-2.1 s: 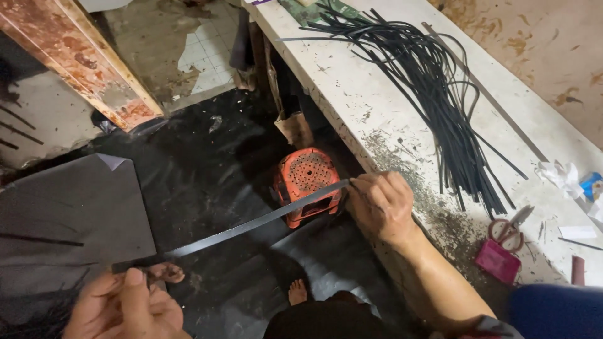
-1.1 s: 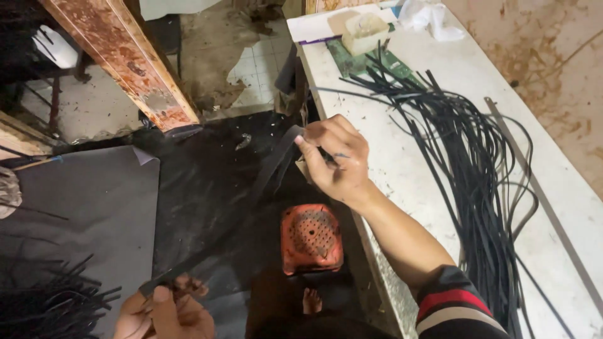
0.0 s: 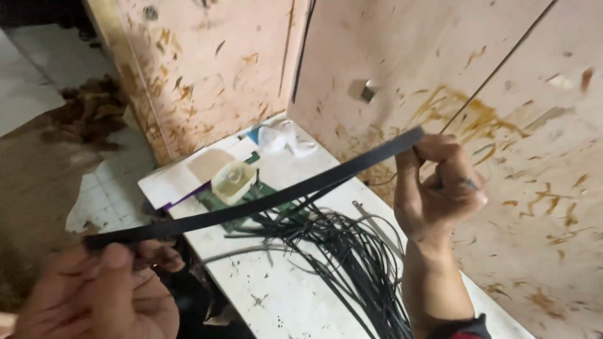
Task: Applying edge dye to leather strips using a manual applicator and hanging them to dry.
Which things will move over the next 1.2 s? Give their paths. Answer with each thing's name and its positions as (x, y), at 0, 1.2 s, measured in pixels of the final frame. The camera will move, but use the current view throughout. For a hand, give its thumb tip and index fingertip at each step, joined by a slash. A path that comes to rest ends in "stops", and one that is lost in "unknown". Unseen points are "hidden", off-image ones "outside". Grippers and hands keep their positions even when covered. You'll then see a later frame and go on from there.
black leather strip: (269, 201) outside
left hand: (117, 248)/(113, 249) outside
right hand: (406, 138)/(410, 154) (431, 43)/(436, 42)

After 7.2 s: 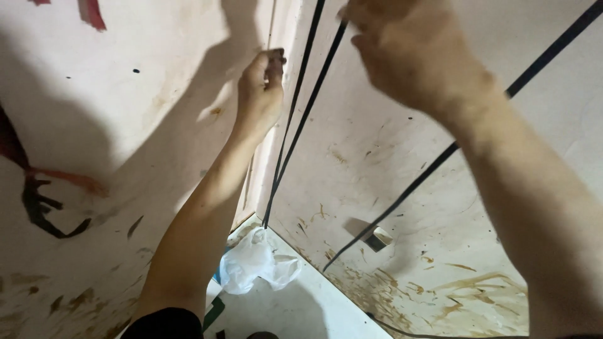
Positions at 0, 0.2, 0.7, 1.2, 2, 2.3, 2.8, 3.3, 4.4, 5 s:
black leather strip: (314, 94) (314, 93) (314, 108) (326, 127) (337, 154) (336, 155) (344, 159) (346, 161) (341, 140) (347, 123)
black leather strip: (297, 89) (297, 89) (298, 99) (303, 105) (307, 137) (299, 138) (285, 133) (281, 134) (285, 118) outside
left hand: (278, 67)/(284, 57) (279, 78)/(286, 71) (293, 89)/(296, 94) (297, 98)/(302, 97) (307, 128)/(309, 132) (301, 128)/(304, 132) (287, 116)/(292, 119) (277, 115)/(283, 116) (280, 119)/(283, 115) (272, 111)/(280, 106)
right hand: (347, 25)/(336, 19) (337, 67)/(333, 64) (321, 102)/(326, 100) (334, 127)/(331, 133) (336, 164)/(346, 169) (338, 166)/(348, 173) (342, 172)/(353, 177) (344, 168)/(352, 177) (337, 167)/(335, 167) (337, 163)/(333, 163)

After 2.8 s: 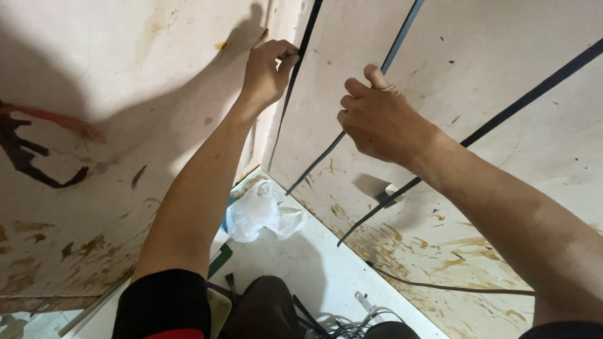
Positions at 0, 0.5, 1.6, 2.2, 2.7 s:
black leather strip: (363, 105) (365, 107) (362, 80) (372, 59) outside
black leather strip: (295, 71) (291, 72) (298, 50) outside outside
left hand: (295, 54)/(300, 57) (284, 52)/(291, 54) (287, 57)/(290, 53) (278, 47)/(288, 40) (325, 18)/outside
right hand: (356, 121)/(368, 128) (358, 117)/(366, 127) (350, 116)/(347, 115) (350, 111)/(346, 111) (351, 117)/(333, 102)

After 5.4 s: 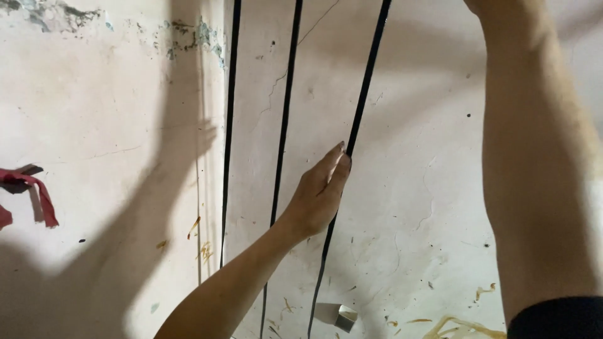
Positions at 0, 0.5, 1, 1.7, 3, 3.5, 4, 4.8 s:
black leather strip: (352, 141) (332, 152) (302, 186) (273, 318) (273, 318) (273, 318) hidden hidden
left hand: (348, 154)/(343, 145) (324, 171)/(322, 163) (295, 206)/(295, 184) outside outside outside outside outside

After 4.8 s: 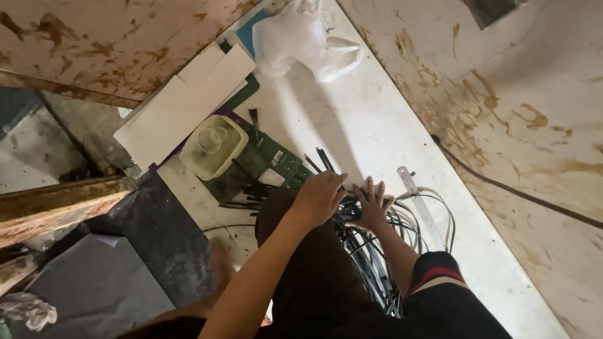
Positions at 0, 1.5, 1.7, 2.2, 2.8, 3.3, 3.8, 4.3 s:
left hand: (344, 193)/(346, 176) (397, 267)/(409, 248) (405, 313)/(419, 296) outside outside outside outside outside
right hand: (344, 225)/(355, 185) (367, 301)/(412, 287) (369, 298)/(411, 282) (382, 297)/(405, 281) (367, 299)/(404, 292) (396, 328)/(402, 320) (404, 337)/(409, 328) outside/(404, 336)

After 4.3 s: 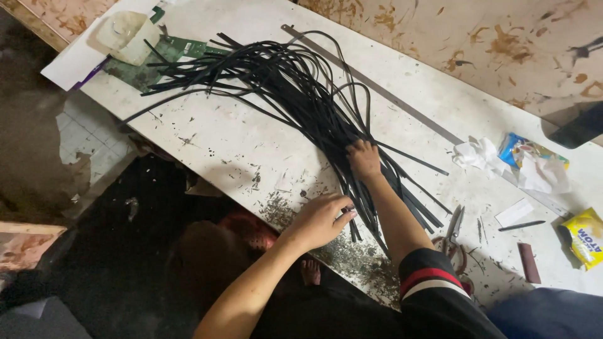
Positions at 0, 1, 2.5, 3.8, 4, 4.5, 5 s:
black leather strip: hidden hidden (478, 251) outside outside outside outside
left hand: (352, 214)/(352, 207) (369, 216)/(369, 210) (463, 238)/(464, 234) outside outside outside outside
right hand: (351, 157)/(351, 148) (348, 162)/(350, 153) (501, 276)/(496, 268) outside outside outside outside

